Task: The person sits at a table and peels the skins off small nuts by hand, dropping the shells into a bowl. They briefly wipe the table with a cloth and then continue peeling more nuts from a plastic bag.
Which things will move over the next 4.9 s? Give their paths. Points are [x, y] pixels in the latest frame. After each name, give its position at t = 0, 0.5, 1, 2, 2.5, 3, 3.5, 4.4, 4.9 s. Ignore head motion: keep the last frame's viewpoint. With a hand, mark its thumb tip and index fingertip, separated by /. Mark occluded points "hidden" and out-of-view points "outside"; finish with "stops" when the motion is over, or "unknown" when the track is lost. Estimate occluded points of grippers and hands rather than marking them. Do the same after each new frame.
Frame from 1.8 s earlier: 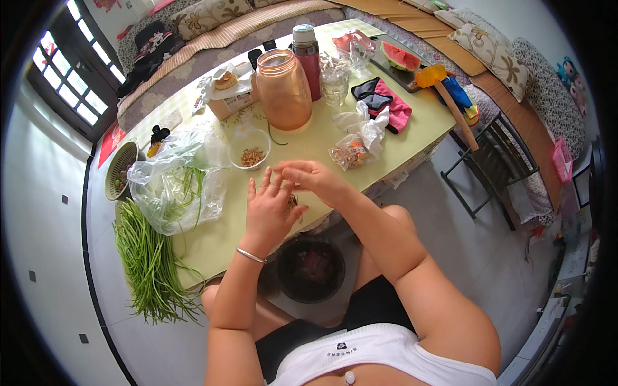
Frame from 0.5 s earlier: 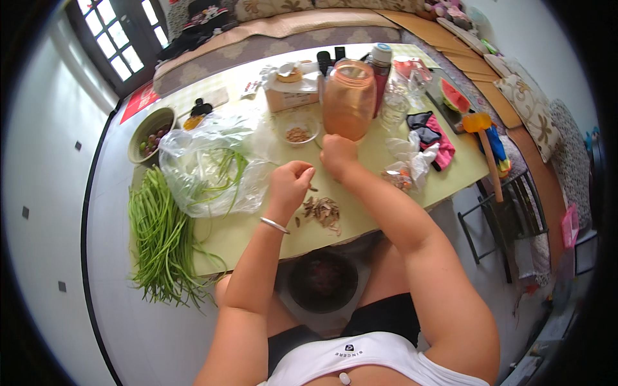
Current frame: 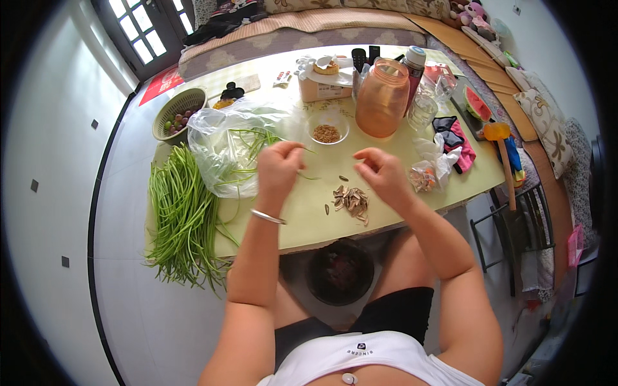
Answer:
pink and black cloth: [455, 143] [452, 132] [486, 139] [461, 154] [433, 184] [404, 168] [377, 170] [375, 168] [369, 177]
left hand: [297, 149]/[300, 146] [295, 157]/[288, 150] [306, 163]/[297, 158] [325, 182]/[320, 174] [329, 181]/[324, 175] [315, 179]/[309, 175] [327, 193]/[320, 192] [314, 284]/[314, 285] [308, 288]/[306, 292]
right hand: [360, 165]/[361, 158] [449, 141]/[457, 132] [494, 138]/[494, 134] [463, 152]/[473, 150] [453, 175]/[433, 171] [404, 164]/[408, 145] [370, 171]/[366, 151] [363, 166]/[365, 145] [358, 180]/[353, 160]

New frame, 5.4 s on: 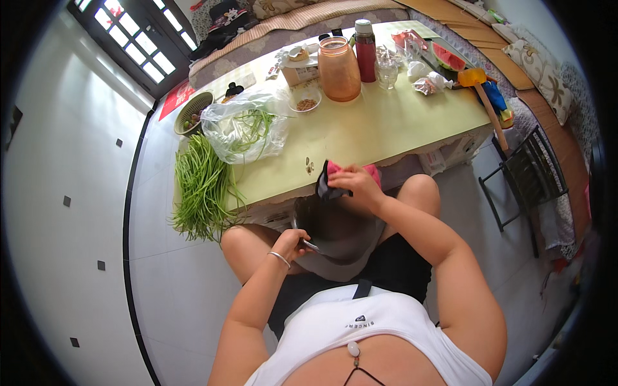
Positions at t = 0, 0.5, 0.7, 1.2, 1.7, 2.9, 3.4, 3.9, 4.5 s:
pink and black cloth: [345, 179] [352, 129] [312, 148] [301, 168] [270, 171] [331, 155] [387, 133] [416, 111] [416, 111]
dark round waste bin: [336, 224] [326, 224] [320, 227] [312, 229] [309, 230] [329, 223] [334, 229] [349, 229] [350, 225]
left hand: [307, 235]/[307, 238] [300, 240]/[300, 243] [292, 241]/[291, 244] [285, 242]/[284, 245] [283, 245]/[282, 247] [301, 238]/[300, 239] [308, 243]/[307, 242] [324, 244]/[323, 242] [331, 187]/[335, 186]
right hand: [344, 189]/[331, 182] [342, 125]/[336, 113] [308, 149]/[298, 139] [307, 164]/[296, 153] [266, 179]/[254, 170] [323, 161]/[315, 154] [384, 134]/[377, 126] [419, 104]/[419, 101] [413, 81]/[407, 69]

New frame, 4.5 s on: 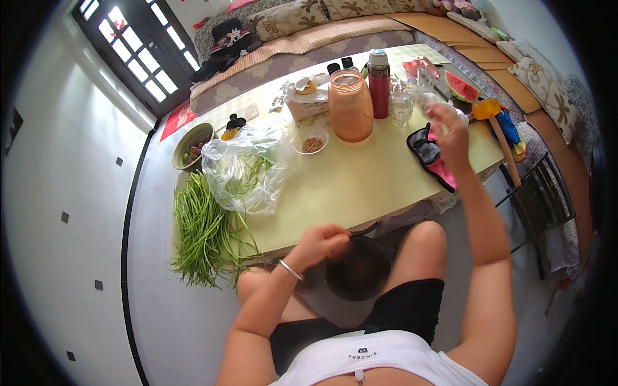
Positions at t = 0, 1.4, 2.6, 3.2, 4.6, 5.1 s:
small clear peanut packet: [442, 116] [355, 168] [355, 168] hidden [330, 183] [330, 183]
left hand: [344, 237]/[347, 236] [319, 182]/[323, 180] [321, 186]/[322, 181] [327, 188]/[329, 185] [325, 179]/[326, 174] [331, 184]/[333, 181]
right hand: [436, 120]/[430, 107] [314, 129]/[315, 128] unknown

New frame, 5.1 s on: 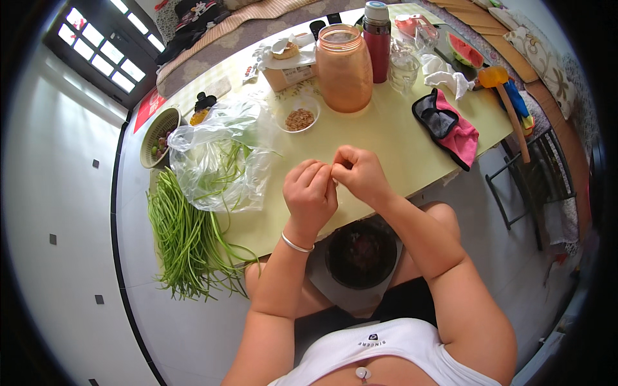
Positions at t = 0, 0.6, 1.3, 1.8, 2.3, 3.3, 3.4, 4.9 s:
small clear peanut packet: [326, 169] [327, 169] [342, 165] [333, 167] [333, 169] [334, 152] [334, 152] [316, 150]
left hand: [329, 172]/[331, 168] [323, 166]/[325, 158] [328, 177]/[330, 164] [317, 183]/[314, 164] [333, 186]/[324, 164] [320, 169]/[319, 153] [319, 167]/[317, 152] [330, 171]/[328, 161]
right hand: [335, 166]/[338, 169] [333, 159]/[330, 157] [364, 134]/[365, 137] [361, 147]/[354, 131] [351, 160]/[347, 153] [352, 153]/[346, 141] [352, 153]/[346, 141] [335, 165]/[331, 167]

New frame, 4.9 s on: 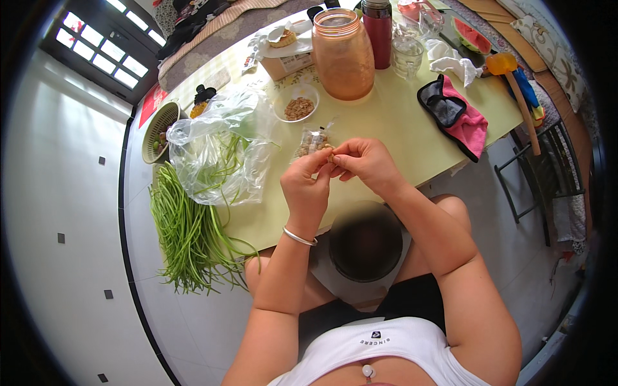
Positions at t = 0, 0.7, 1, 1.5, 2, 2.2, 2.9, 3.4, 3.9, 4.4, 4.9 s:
peanut in its shell: [331, 157] [330, 159] [327, 158] [325, 158] [326, 159] [327, 160] [324, 163] [325, 155] [328, 156] [330, 157] [337, 222]
left hand: [330, 162]/[328, 152] [327, 165]/[327, 154] [327, 165]/[326, 152] [325, 165]/[324, 156] [326, 166]/[324, 151] [328, 168]/[326, 152] [325, 168]/[323, 157] [319, 162]/[315, 148] [324, 164]/[322, 150] [321, 160]/[318, 158] [327, 218]/[329, 213]
right hand: [335, 156]/[331, 158] [334, 157]/[330, 161] [331, 158]/[330, 162] [329, 160]/[328, 163] [329, 157]/[327, 161] [330, 159]/[328, 160] [327, 161]/[326, 164] [335, 148]/[328, 151] [336, 154]/[325, 154] [332, 160]/[322, 156] [363, 213]/[354, 213]

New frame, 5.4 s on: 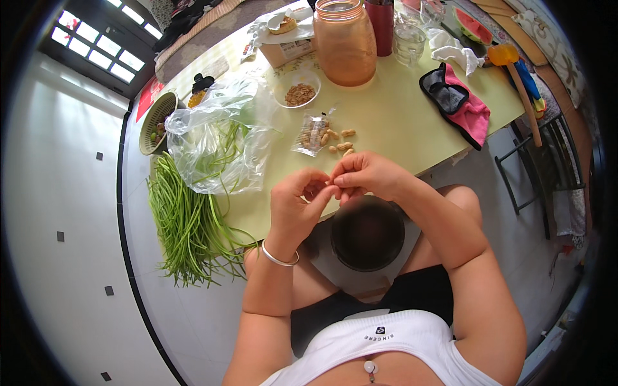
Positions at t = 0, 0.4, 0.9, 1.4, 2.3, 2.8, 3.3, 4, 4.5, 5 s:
peanut in its shell: [330, 183] [324, 167] [324, 170] [335, 162] [332, 149] hidden hidden hidden hidden hidden
peanut in its shell: [348, 133] [348, 133] [348, 133] [348, 133] [348, 133] [348, 133] [346, 132] [335, 143] [334, 149] [333, 148]
left hand: [334, 188]/[329, 184] [316, 169]/[313, 166] [325, 173]/[324, 163] [347, 348]/[362, 344] [333, 157]/[330, 144] [344, 345]/[367, 331] [355, 228]/[359, 214] [334, 148]/[331, 139] [333, 152]/[331, 145] [336, 155]/[334, 142]
right hand: [337, 183]/[333, 186] [328, 160]/[321, 166] [327, 163]/[326, 168] [332, 154]/[319, 159] [335, 143]/[338, 160] [364, 132]/[363, 125] [353, 136]/[353, 131] [340, 143]/[335, 143] [338, 149]/[337, 152] [338, 148]/[337, 152]

